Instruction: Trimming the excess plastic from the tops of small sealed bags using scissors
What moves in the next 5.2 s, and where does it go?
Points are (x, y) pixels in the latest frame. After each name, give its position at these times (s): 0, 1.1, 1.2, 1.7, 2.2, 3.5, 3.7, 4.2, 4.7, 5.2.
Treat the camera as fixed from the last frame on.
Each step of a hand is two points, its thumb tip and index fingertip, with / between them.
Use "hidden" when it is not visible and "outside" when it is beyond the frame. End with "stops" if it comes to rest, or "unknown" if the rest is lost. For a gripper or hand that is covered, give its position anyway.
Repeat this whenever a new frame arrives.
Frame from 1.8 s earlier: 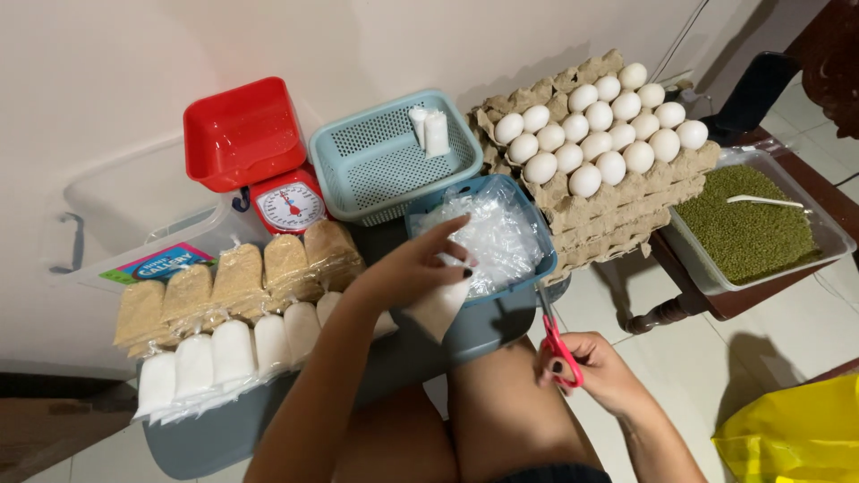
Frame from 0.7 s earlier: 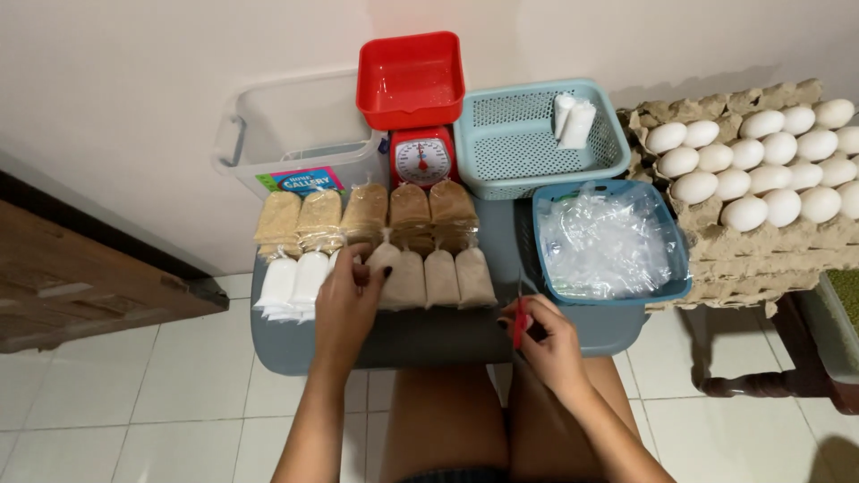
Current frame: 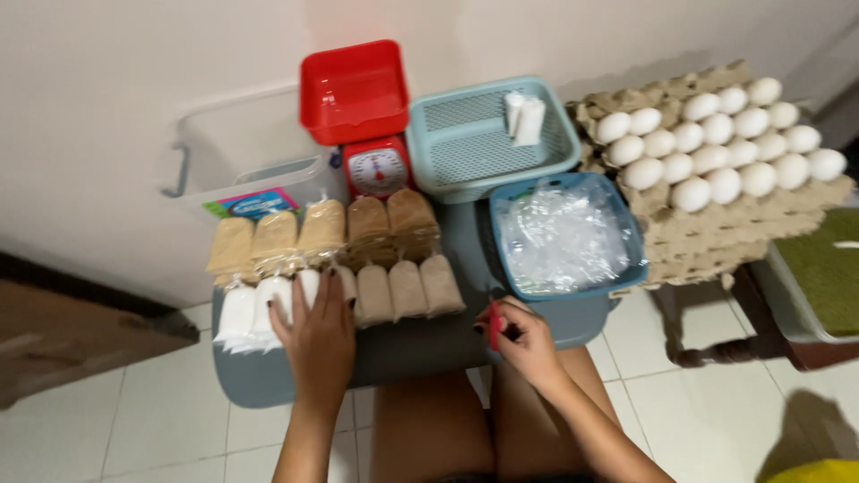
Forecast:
red-handled scissors: (493, 319) (498, 320) (499, 321) (496, 321) (554, 317) (575, 328) (580, 328) (581, 323) (575, 335) (581, 326)
small bag of white powder: (529, 122) (527, 116) (527, 120) (512, 138) (508, 276) (532, 322) (536, 324) (540, 321) (535, 325) (540, 320)
left hand: (347, 304)/(335, 274) (531, 131)/(512, 124) (528, 136)/(509, 132) (506, 139)/(491, 149) (498, 296)/(496, 274) (546, 315)/(534, 317) (550, 318)/(526, 325) (539, 304)/(549, 297) (526, 267)/(539, 272) (517, 290)/(506, 263)
right hand: (490, 328)/(481, 322) (480, 328)/(477, 306) (480, 326)/(476, 309) (483, 324)/(475, 308) (521, 336)/(525, 303) (539, 346)/(543, 322) (547, 340)/(549, 327) (545, 338)/(546, 318) (538, 349)/(540, 333) (543, 341)/(542, 332)

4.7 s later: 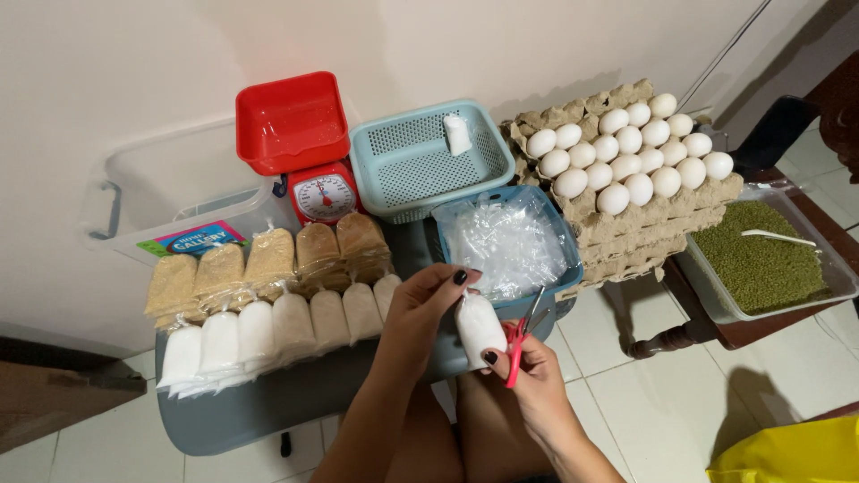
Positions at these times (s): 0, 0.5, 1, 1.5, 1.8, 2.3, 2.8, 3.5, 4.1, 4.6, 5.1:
red-handled scissors: (519, 337) (524, 328) (518, 342) (548, 352) (553, 352) (548, 351) (544, 349) (573, 341) (574, 332) (535, 348) (507, 341)
small bag of white powder: (481, 331) (484, 326) (465, 341) (469, 371) (465, 375) (460, 368) (456, 360) (475, 291) (451, 304) (475, 337) (463, 338)
left hand: (463, 276)/(477, 280) (456, 299)/(444, 274) (461, 310)/(473, 267) (491, 343)/(533, 296) (495, 352)/(529, 302) (499, 351)/(537, 298) (488, 342)/(521, 293) (509, 257)/(512, 229) (489, 270)/(502, 240) (479, 293)/(475, 228) (463, 341)/(457, 330)
right hand: (487, 354)/(488, 339) (490, 346)/(490, 337) (491, 368)/(481, 342) (546, 393)/(549, 390) (540, 386)/(575, 391) (541, 377)/(578, 388) (543, 377)/(571, 389) (572, 369)/(573, 386) (569, 356)/(571, 387) (505, 376)/(493, 342) (480, 359)/(476, 342)

